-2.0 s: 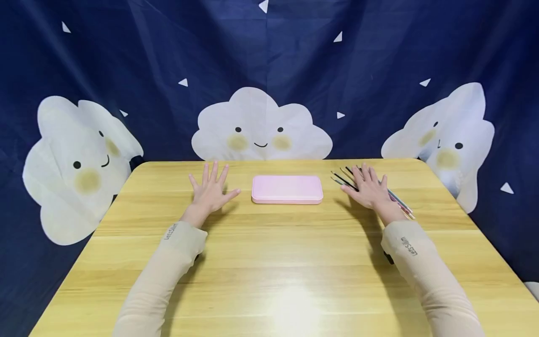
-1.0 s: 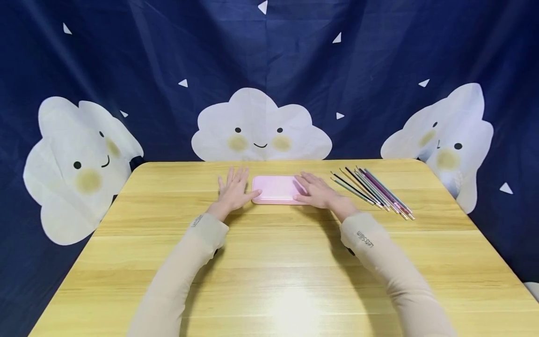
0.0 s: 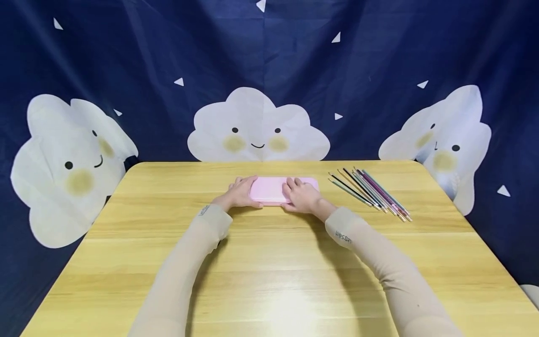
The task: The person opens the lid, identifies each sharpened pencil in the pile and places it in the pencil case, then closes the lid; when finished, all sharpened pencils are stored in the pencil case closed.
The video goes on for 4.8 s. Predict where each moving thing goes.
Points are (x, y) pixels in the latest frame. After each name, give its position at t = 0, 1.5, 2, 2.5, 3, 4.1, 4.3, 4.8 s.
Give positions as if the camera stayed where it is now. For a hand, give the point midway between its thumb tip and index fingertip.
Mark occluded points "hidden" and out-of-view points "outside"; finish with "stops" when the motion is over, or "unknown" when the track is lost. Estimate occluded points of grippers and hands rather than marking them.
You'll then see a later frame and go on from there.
right hand: (281, 196) (283, 196) (284, 193) (284, 191) (284, 189) (316, 158) (314, 159) (310, 181)

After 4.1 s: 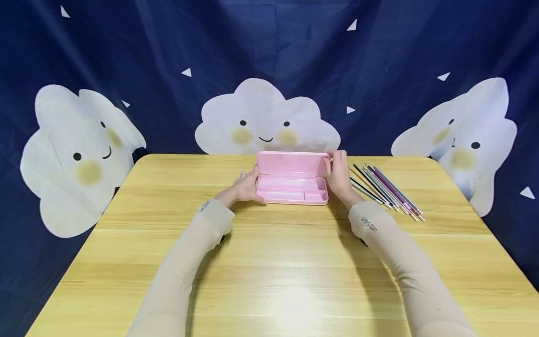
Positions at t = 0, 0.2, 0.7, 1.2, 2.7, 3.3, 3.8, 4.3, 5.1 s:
dark blue pencil: hidden hidden hidden hidden hidden hidden (384, 186) (368, 176) (316, 180)
right hand: (326, 154) (324, 155) (318, 177) (320, 181) (386, 182) (394, 194) (395, 196) (378, 186) (330, 185)

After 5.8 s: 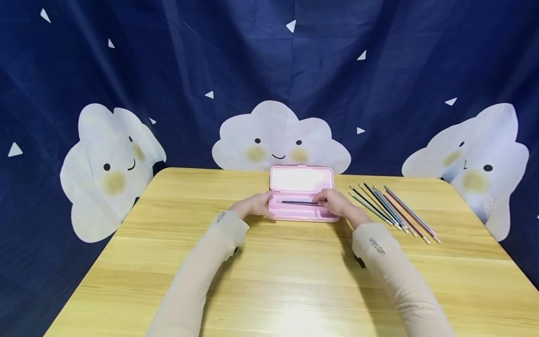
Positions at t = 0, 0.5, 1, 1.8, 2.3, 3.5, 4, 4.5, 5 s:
pink pencil: (408, 217) (408, 217) (408, 217) (408, 217) (408, 217) (408, 217) (406, 214) (405, 213) (391, 205)
right hand: (316, 203) (310, 204) (313, 204) (344, 199) (373, 199) (405, 213) stops

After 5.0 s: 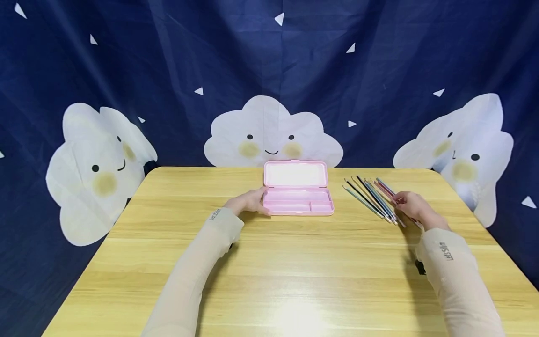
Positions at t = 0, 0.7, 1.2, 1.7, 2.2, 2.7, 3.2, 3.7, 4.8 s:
pink pencil: (383, 197) (364, 187) (344, 188) (323, 189) (307, 194) (299, 196) stops

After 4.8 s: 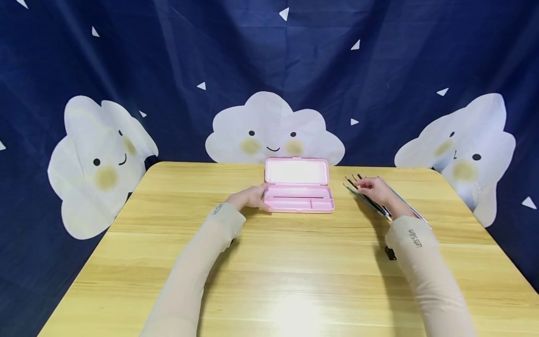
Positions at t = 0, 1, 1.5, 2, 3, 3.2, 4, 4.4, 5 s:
yellow-orange pencil: (386, 203) (386, 203) (386, 203) (371, 197) (335, 185) (325, 186) (299, 192) (296, 192) (295, 195)
right hand: (357, 187) (386, 201) (382, 201) unknown

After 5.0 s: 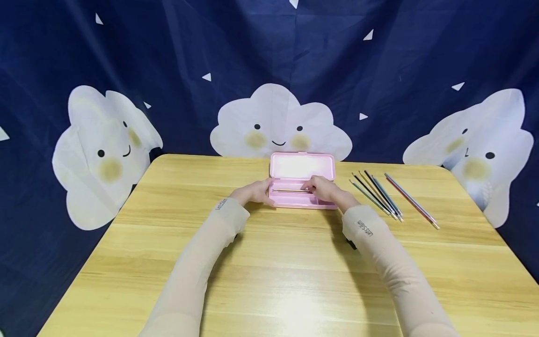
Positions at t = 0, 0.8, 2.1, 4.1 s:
right hand: (305, 190) (320, 186) (374, 186) (394, 192)

